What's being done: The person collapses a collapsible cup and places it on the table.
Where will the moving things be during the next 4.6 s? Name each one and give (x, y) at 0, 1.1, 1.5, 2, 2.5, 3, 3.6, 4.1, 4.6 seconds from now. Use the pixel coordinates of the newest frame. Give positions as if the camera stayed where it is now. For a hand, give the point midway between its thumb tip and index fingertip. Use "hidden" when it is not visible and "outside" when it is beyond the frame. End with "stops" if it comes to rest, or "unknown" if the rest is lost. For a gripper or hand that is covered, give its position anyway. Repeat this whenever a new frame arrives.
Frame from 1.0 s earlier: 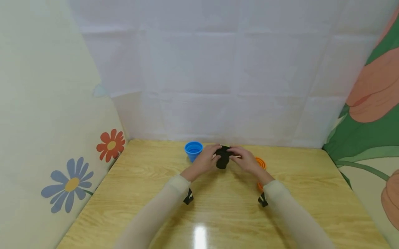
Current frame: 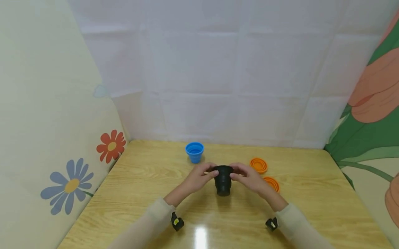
black collapsible cup: (223, 180) (227, 189) (227, 188) (228, 188) (227, 185) (225, 183) (227, 189) (226, 185) (228, 188)
left hand: (206, 169) (210, 176) (210, 177) (209, 179) (209, 178) (208, 176) (210, 180) (207, 176) (209, 180)
right hand: (215, 170) (218, 179) (218, 179) (219, 180) (219, 177) (219, 177) (217, 179) (220, 176) (219, 180)

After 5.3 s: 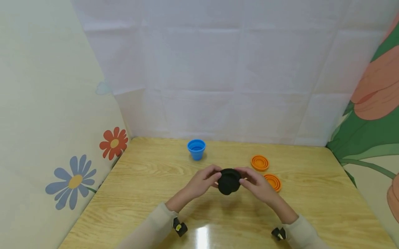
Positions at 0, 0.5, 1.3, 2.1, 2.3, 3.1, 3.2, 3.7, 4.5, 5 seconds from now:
black collapsible cup: (229, 181) (228, 187) (228, 188) (230, 189) (229, 186) (228, 190) (228, 190) (227, 193) (228, 188) (230, 187)
left hand: (210, 173) (213, 179) (212, 175) (213, 179) (212, 177) (212, 183) (212, 184) (212, 186) (212, 179) (213, 181)
right hand: (223, 174) (221, 175) (221, 175) (219, 178) (219, 176) (219, 182) (218, 182) (217, 188) (218, 181) (220, 179)

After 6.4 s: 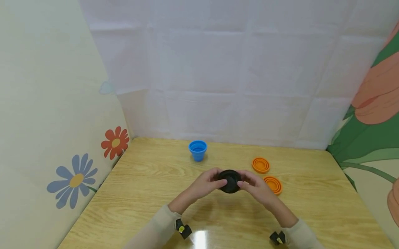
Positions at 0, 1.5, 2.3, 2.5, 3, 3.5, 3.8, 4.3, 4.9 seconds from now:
black collapsible cup: (229, 181) (230, 185) (230, 184) (230, 184) (230, 183) (229, 187) (229, 186) (230, 188) (231, 189)

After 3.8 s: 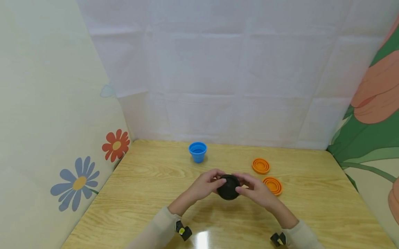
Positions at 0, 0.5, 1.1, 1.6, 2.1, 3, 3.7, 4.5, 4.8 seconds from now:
left hand: (213, 177) (213, 181) (213, 183) (212, 179) (211, 180) (212, 179) (217, 191) (218, 195) (218, 195)

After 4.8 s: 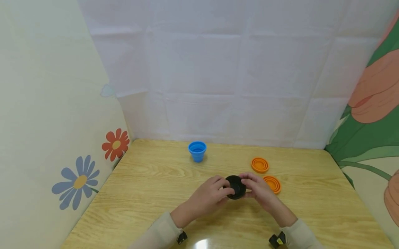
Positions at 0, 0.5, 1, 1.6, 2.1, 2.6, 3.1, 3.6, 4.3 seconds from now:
black collapsible cup: (235, 187) (237, 185) (235, 180) (233, 172) (232, 166) (230, 164) stops
left hand: (218, 194) (212, 176) (214, 173) (213, 168) (212, 162) (211, 160) (211, 160) (210, 159) (195, 150)
right hand: (226, 177) (229, 176) (228, 172) (227, 166) (225, 161) (224, 160) (224, 158) (223, 157) (205, 148)

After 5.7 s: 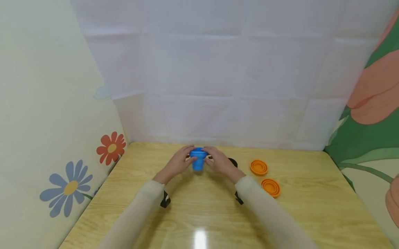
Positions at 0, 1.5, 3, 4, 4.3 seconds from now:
blue collapsible cup: (198, 159) (225, 199) (226, 191) stops
left hand: (184, 152) (208, 187) stops
right hand: (190, 154) (216, 185) (219, 183) stops

